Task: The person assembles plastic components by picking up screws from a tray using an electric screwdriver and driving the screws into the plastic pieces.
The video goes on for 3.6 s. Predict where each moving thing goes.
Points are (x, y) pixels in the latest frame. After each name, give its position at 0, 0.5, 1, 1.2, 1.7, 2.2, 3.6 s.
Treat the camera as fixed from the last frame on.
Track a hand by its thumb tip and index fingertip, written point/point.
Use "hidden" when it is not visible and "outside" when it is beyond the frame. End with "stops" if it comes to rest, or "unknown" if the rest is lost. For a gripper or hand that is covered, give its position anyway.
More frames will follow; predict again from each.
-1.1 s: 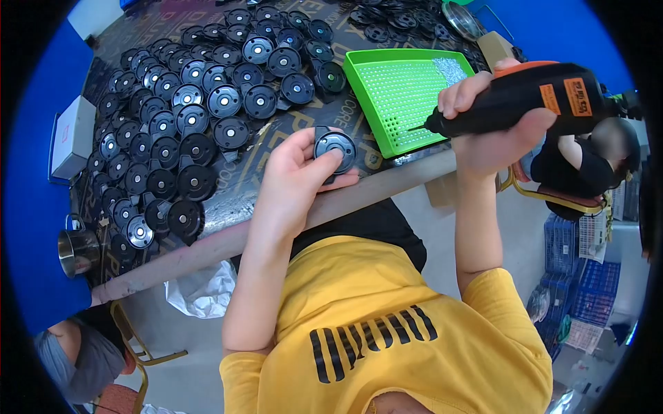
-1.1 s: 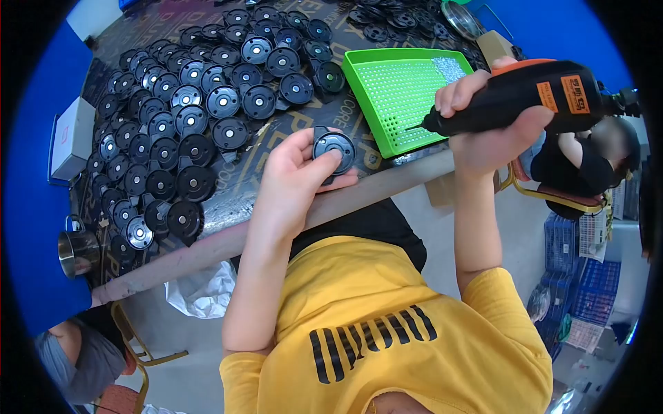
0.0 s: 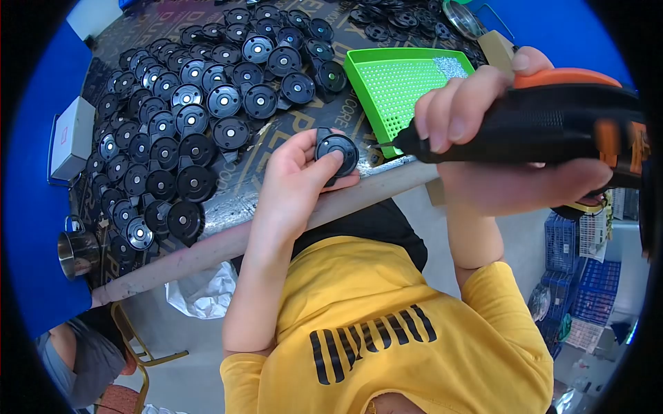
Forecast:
black and orange electric screwdriver: (528, 122) (498, 118) (489, 143) (492, 141) (523, 98) (509, 93) (463, 116)
left hand: (340, 151)/(343, 136) (343, 152)/(346, 140) (340, 153)/(344, 143) (339, 153)/(342, 142) (334, 140)/(340, 132) (311, 132)/(336, 132) (319, 137)/(336, 135)
right hand: (612, 211)/(499, 34) (584, 221)/(469, 46) (537, 215)/(415, 82) (542, 212)/(414, 76) (557, 124)/(492, 58) (540, 113)/(476, 59) (532, 188)/(373, 76)

